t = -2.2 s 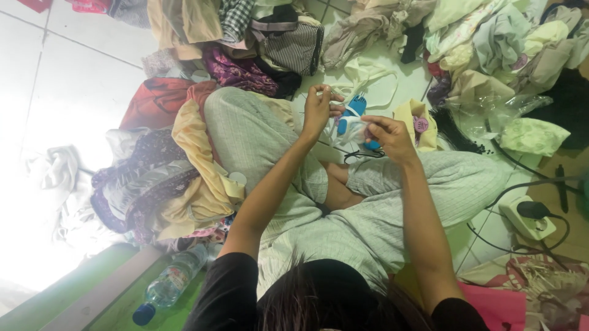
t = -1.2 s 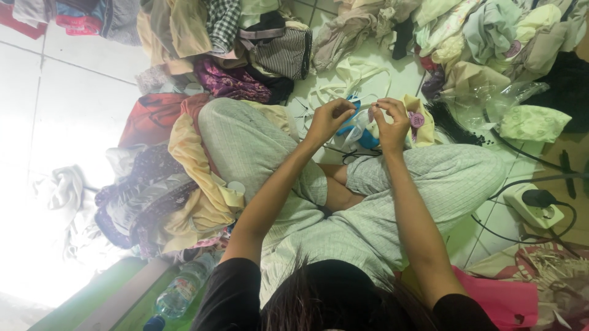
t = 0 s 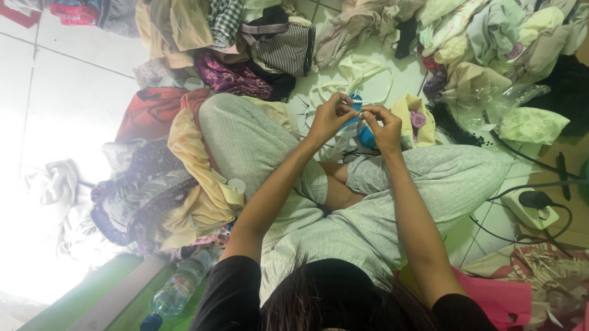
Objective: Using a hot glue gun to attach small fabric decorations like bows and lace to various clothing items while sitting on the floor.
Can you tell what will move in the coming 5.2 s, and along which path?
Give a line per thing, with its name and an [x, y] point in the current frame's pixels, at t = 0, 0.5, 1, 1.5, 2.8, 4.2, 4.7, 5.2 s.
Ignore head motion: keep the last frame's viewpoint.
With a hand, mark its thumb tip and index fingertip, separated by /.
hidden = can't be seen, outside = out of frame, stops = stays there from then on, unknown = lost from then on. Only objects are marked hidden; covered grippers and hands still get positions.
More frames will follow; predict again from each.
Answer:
sheer white mesh garment: [346, 136] [345, 138] [344, 139] [342, 142] [93, 136] [151, 177] stops
left hand: [357, 115]/[351, 104] [357, 116]/[350, 107] [357, 120]/[346, 113] [354, 125]/[344, 118] [203, 92]/[204, 93] [321, 145]/[299, 137] [327, 164]/[312, 143] [321, 122]/[314, 112]
right hand: [364, 112]/[362, 110] [359, 116]/[358, 115] [356, 122]/[357, 119] [357, 127]/[357, 125] [381, 97]/[376, 98] [360, 160]/[378, 154] [366, 190]/[357, 168] [404, 152]/[399, 144]

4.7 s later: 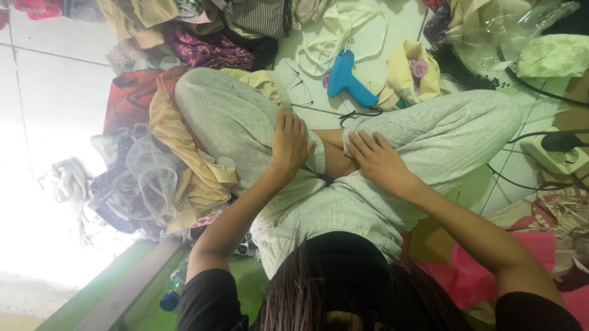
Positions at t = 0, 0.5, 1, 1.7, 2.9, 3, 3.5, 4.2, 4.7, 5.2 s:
black-and-white striped underwear: [262, 17] [262, 17] [260, 9] [318, 53] [339, 61] [338, 58] [339, 55] [345, 55] [330, 49] [330, 46]
round purple tag: [419, 68] [419, 68] [419, 68] [415, 71] [413, 53] [412, 54] [404, 59] [400, 58] stops
left hand: [316, 141]/[298, 121] [304, 96]/[296, 87] [276, 30]/[263, 21] [292, 49]/[289, 35] [318, 69]/[321, 65] [308, 58]/[312, 53] [311, 47]/[310, 17] [318, 53]/[328, 45] [286, 38]/[291, 20] [293, 45]/[286, 34]
right hand: [361, 163]/[348, 141] [394, 118]/[388, 111] [370, 95]/[365, 91] [420, 72]/[423, 60] [419, 56]/[420, 42] [417, 56]/[417, 42] [408, 60]/[406, 48] [404, 61]/[403, 49] stops

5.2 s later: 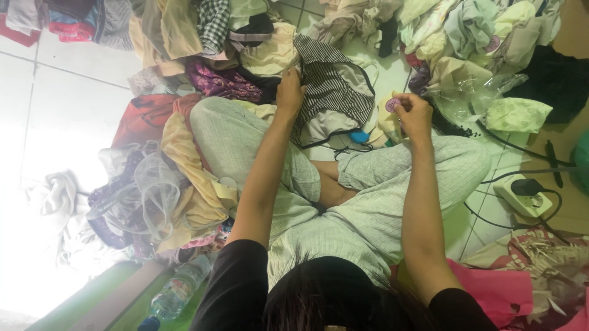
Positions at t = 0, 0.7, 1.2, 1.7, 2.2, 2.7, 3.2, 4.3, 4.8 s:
round purple tag: [393, 105] [393, 103] [346, 110] [338, 111] [340, 108] [339, 111] [339, 108] [338, 98] [337, 96]
left hand: [302, 87]/[297, 78] [316, 82]/[311, 76] [338, 113]/[336, 100] [335, 109]/[330, 100] [338, 108]/[332, 100] [337, 109]/[337, 102] [337, 108]/[337, 101] [331, 99]/[329, 98] [332, 96]/[331, 100]
right hand: [396, 107]/[395, 98] [395, 104]/[392, 94] [348, 111]/[352, 101] [397, 102]/[399, 98] [441, 105]/[448, 99] [437, 104]/[442, 96] [429, 109]/[431, 104] [456, 97]/[453, 96] [466, 81]/[460, 77]

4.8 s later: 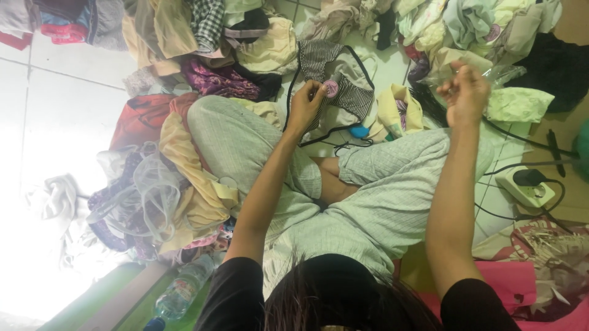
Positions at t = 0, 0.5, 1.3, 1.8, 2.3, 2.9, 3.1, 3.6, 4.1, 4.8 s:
blue tagging gun: [360, 131] [341, 119] [339, 116] [357, 117] [350, 111] [345, 116] [343, 111] [343, 111] [356, 103] [345, 91]
black-and-white striped underwear: [335, 81] [315, 83] [321, 76] [319, 75] [319, 73] [319, 69] [320, 68] [320, 69] [321, 71] [316, 71]
round purple tag: [330, 88] [264, 60] [322, 86] [313, 89] [326, 88] [327, 94] [326, 92] [321, 88] [317, 83] [337, 98]
left hand: [325, 88]/[324, 92] [264, 64]/[268, 65] [315, 83]/[314, 83] [314, 91]/[312, 84] [324, 89]/[323, 88] [323, 94]/[322, 96] [321, 93]/[319, 95] [318, 96]/[318, 97] [315, 87]/[314, 88] [333, 101]/[331, 96]
right hand: [461, 68]/[455, 64] [352, 117]/[351, 116] [348, 133]/[352, 100] [354, 134]/[352, 123] [339, 124]/[340, 121] [340, 125]/[340, 121] [331, 126]/[334, 121] [330, 124]/[331, 120] [346, 116]/[351, 109] [360, 110]/[354, 111]

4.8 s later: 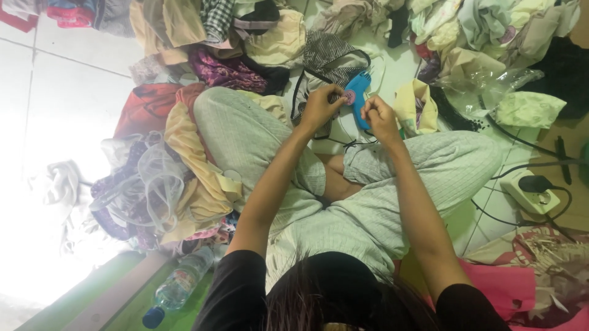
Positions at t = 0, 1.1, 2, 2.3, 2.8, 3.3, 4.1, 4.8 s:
round purple tag: [349, 97] [354, 107] [353, 110] hidden hidden hidden hidden hidden
left hand: [345, 100]/[343, 94] [351, 110]/[353, 100] [353, 115]/[353, 106] [353, 114]/[353, 107] [357, 107]/[359, 102] [356, 107]/[357, 104] [349, 107]/[349, 107] [350, 103]/[350, 101]
right hand: [372, 111]/[365, 111] [363, 105]/[360, 103] [357, 106]/[359, 111] [357, 106]/[359, 112] [362, 103]/[363, 108] [360, 105]/[360, 110] stops

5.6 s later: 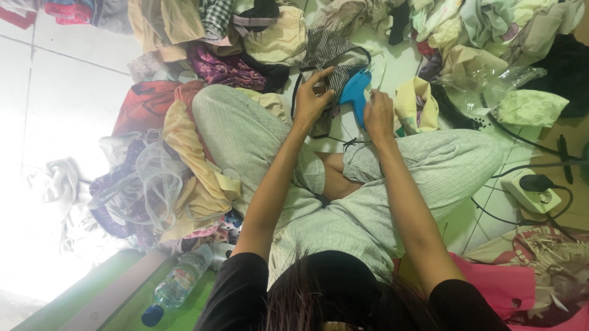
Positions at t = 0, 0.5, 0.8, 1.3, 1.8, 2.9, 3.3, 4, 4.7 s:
blue tagging gun: [355, 92] [370, 91] [379, 101] [362, 112] [358, 110] [366, 105] [358, 108] [348, 110] [351, 103]
left hand: [332, 90]/[333, 65] [326, 85]/[329, 75] [328, 84]/[333, 75] [336, 91]/[338, 75] [335, 97]/[345, 82] [339, 99]/[347, 85] [339, 92]/[331, 80] [332, 92]/[325, 86] [330, 89]/[330, 86]
right hand: [367, 103]/[371, 93] [365, 111]/[374, 96] [364, 115]/[362, 106] [351, 126]/[351, 120] [349, 124]/[349, 123] [351, 120]/[359, 106] [352, 119]/[357, 116] [346, 119]/[347, 113] [344, 117]/[345, 113]

